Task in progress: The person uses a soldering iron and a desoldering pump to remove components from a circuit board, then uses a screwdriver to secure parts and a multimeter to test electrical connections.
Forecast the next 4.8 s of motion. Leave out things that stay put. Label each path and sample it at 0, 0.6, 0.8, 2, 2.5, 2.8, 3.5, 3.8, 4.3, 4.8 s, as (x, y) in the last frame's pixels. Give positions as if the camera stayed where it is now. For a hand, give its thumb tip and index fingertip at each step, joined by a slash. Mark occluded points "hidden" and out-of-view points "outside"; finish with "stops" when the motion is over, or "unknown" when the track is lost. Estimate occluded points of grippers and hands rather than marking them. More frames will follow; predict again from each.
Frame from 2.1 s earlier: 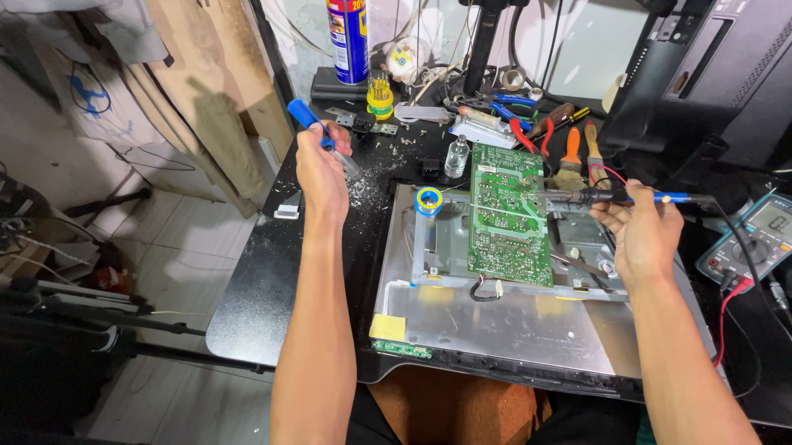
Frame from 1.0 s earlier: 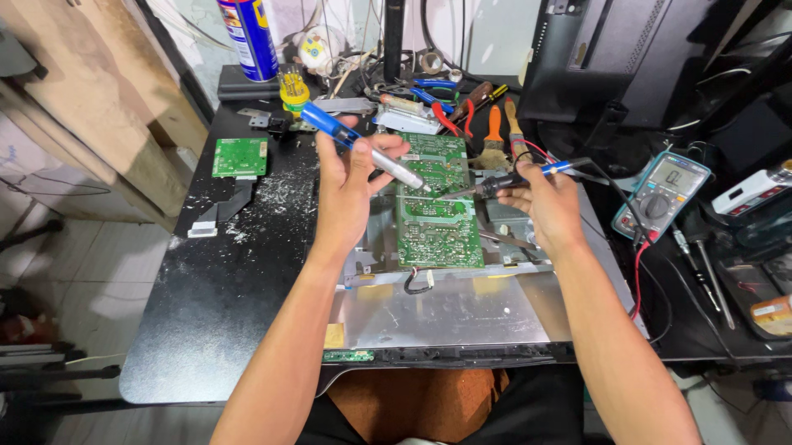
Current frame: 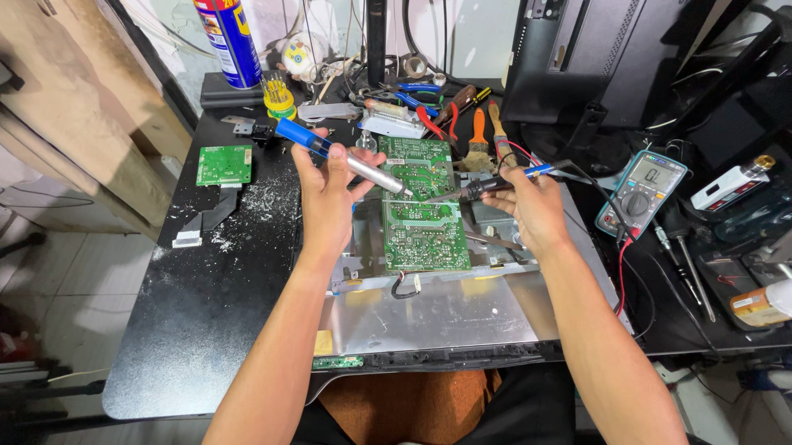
blue and silver desoldering pump: (344, 157) (351, 159) (357, 159) (390, 159) (284, 136) (225, 161) (225, 161) (226, 161) (227, 159) (257, 149)
blue-handled soldering iron: (500, 182) (499, 184) (500, 184) (500, 183) (512, 175) (514, 172) (511, 172) (510, 172) (511, 175) (500, 181)
left hand: (336, 148)/(327, 132) (345, 149)/(336, 132) (354, 150)/(346, 133) (398, 158)/(389, 142) (275, 120)/(273, 90) (156, 138)/(216, 145) (210, 144)/(234, 153) (215, 148)/(229, 150) (215, 147)/(228, 143) (243, 131)/(238, 117)
right hand: (506, 170)/(503, 172) (508, 169)/(507, 172) (508, 171)/(506, 171) (510, 168)/(506, 171) (526, 162)/(525, 163) (523, 160)/(523, 159) (524, 159)/(524, 159) (522, 161)/(524, 158) (523, 161)/(524, 159) (511, 159)/(506, 164)

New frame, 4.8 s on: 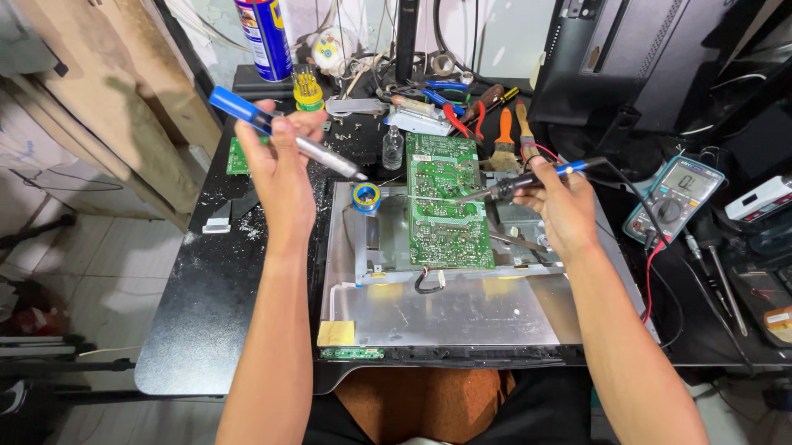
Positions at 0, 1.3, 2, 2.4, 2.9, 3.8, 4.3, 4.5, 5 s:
blue and silver desoldering pump: (288, 136) (371, 149) (391, 158) (396, 159) (413, 163) (406, 160) (404, 156) (353, 137) (252, 151)
blue-handled soldering iron: (526, 180) (519, 184) (517, 185) (518, 185) (521, 185) (520, 186) (541, 173) (545, 173) (539, 176)
left hand: (277, 117)/(271, 104) (366, 138)/(359, 125) (396, 150)/(387, 137) (403, 154)/(393, 140) (428, 165)/(411, 145) (419, 159)/(400, 141) (419, 157)/(401, 133) (351, 128)/(342, 102) (200, 126)/(238, 131)
right hand: (539, 159)/(532, 164) (530, 163)/(523, 168) (528, 165)/(522, 171) (528, 164)/(522, 170) (529, 164)/(524, 171) (529, 165)/(524, 170) (564, 153)/(559, 163) (564, 155)/(559, 165) (557, 155)/(552, 165)

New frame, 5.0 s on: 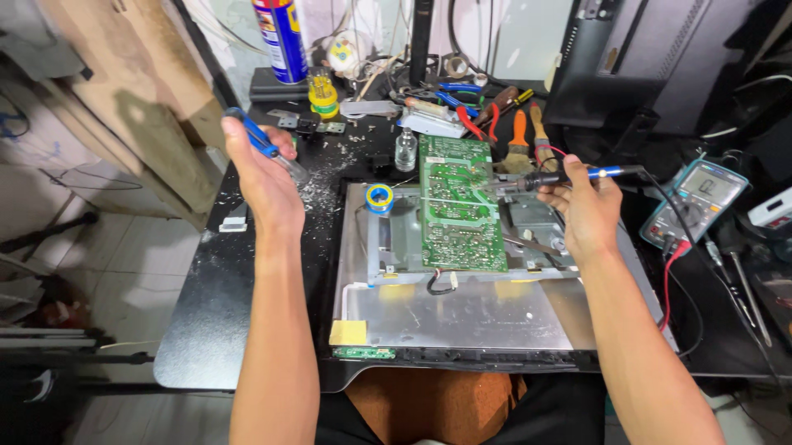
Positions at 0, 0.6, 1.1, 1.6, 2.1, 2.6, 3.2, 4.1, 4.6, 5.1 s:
blue and silver desoldering pump: (270, 151) (263, 153) (285, 151) (333, 142) (389, 153) (397, 155) (404, 156) (432, 159) (301, 136) (267, 151)
blue-handled soldering iron: (554, 178) (551, 177) (542, 181) (539, 184) (538, 187) (539, 186) (537, 184) (557, 175) (557, 181) (547, 179)
left hand: (220, 126)/(256, 131) (249, 139)/(267, 143) (264, 127)/(284, 126) (320, 128)/(318, 112) (386, 144)/(380, 129) (396, 146)/(388, 132) (410, 152)/(400, 136) (449, 162)/(432, 145) (267, 118)/(302, 112) (258, 137)/(271, 142)
right hand: (573, 157)/(567, 167) (568, 157)/(565, 168) (559, 160)/(552, 167) (552, 163)/(543, 170) (549, 168)/(543, 174) (551, 167)/(543, 172) (549, 165)/(542, 171) (582, 155)/(577, 167) (570, 161)/(561, 165) (561, 160)/(555, 167)

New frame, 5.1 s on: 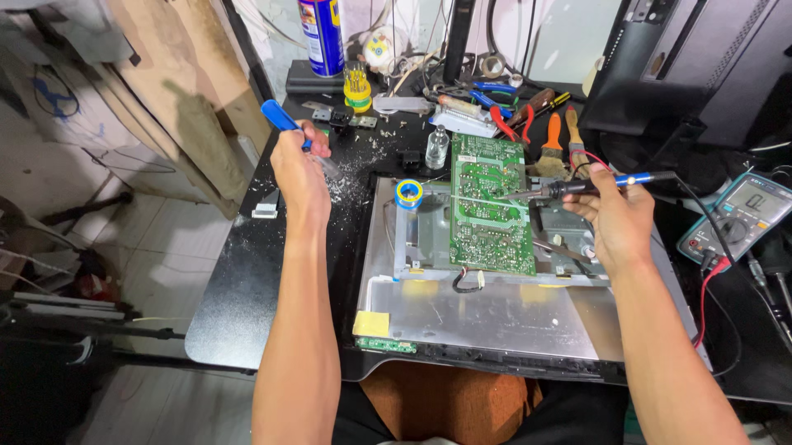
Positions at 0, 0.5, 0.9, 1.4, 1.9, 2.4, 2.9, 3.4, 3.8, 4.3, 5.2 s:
blue and silver desoldering pump: (303, 141) (306, 141) (319, 137) (328, 133) (410, 139) (443, 152) (445, 153) (449, 154) (459, 156) (457, 156) (393, 124)
left hand: (296, 127)/(308, 133) (292, 128)/(307, 129) (298, 123)/(316, 123) (315, 126)/(323, 119) (395, 131)/(402, 116) (441, 148)/(440, 137) (441, 151)/(441, 140) (448, 152)/(447, 140) (461, 158)/(459, 144) (458, 158)/(456, 144) (387, 122)/(389, 96)
right hand: (599, 167)/(591, 174) (590, 170)/(581, 174) (587, 169)/(578, 176) (591, 168)/(580, 173) (588, 170)/(579, 179) (586, 172)/(576, 179) (586, 172)/(576, 179) (587, 171)/(576, 178) (584, 171)/(575, 179) (585, 170)/(576, 178) (620, 161)/(611, 175)

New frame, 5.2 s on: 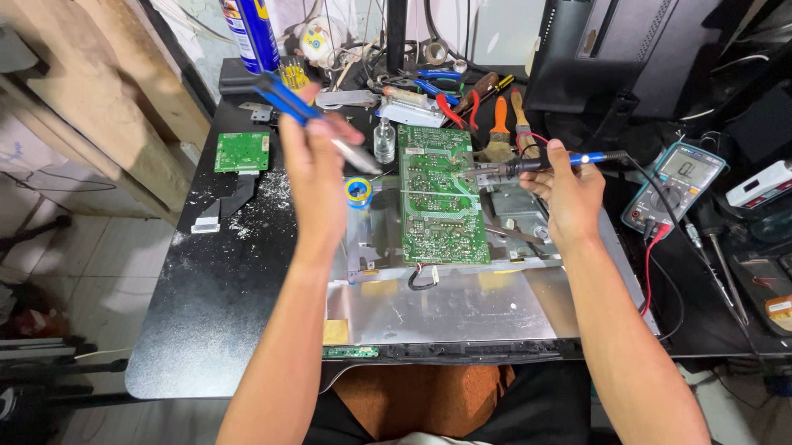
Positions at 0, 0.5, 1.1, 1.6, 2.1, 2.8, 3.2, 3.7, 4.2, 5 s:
blue and silver desoldering pump: (319, 125) (214, 157) (269, 149) (283, 180) (297, 214) stops
blue-handled soldering iron: (535, 163) (539, 153) (494, 149) (490, 154) (494, 138) (558, 97) (562, 98) (548, 100) (530, 101) (540, 100)
large green circuit board: (442, 194) (442, 194) (442, 194) (442, 194) (443, 193) (447, 123) (450, 124) (452, 126) (452, 129) (444, 134)
left hand: (316, 123)/(316, 95) (159, 142)/(209, 147) (272, 145)/(271, 150) (333, 157)/(325, 157) (422, 219)/(405, 209) (408, 179)/(390, 140) (412, 179)/(394, 140) (421, 180)/(405, 138) (421, 183)/(408, 144) (412, 177)/(399, 143)
right hand: (557, 141)/(551, 155) (558, 138)/(544, 148) (467, 188)/(476, 157) (462, 192)/(475, 154) (463, 187)/(475, 152) (480, 141)/(522, 122) (483, 141)/(526, 122) (470, 147)/(519, 115) (452, 161)/(506, 117) (502, 135)/(521, 109)

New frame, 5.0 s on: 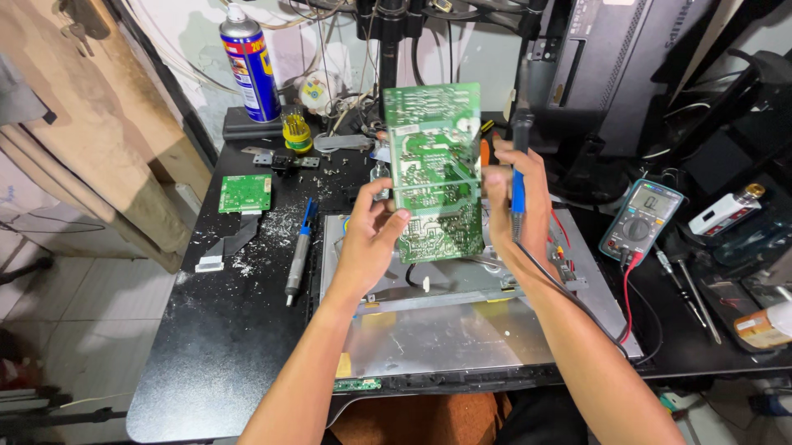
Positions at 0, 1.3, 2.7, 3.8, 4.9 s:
blue-handled soldering iron: (520, 146) (510, 189) (518, 192) (516, 197) (511, 200)
large green circuit board: (436, 174) (420, 157) (427, 164) (441, 190) (435, 187)
left hand: (407, 214)/(395, 183) (397, 207)/(382, 177) (397, 207)/(385, 176) (397, 208)/(399, 184) (392, 204)/(392, 181)
right hand: (488, 176)/(503, 154) (522, 188)/(506, 177) (530, 190)/(517, 184) (527, 190)/(516, 192) (523, 196)/(514, 190)

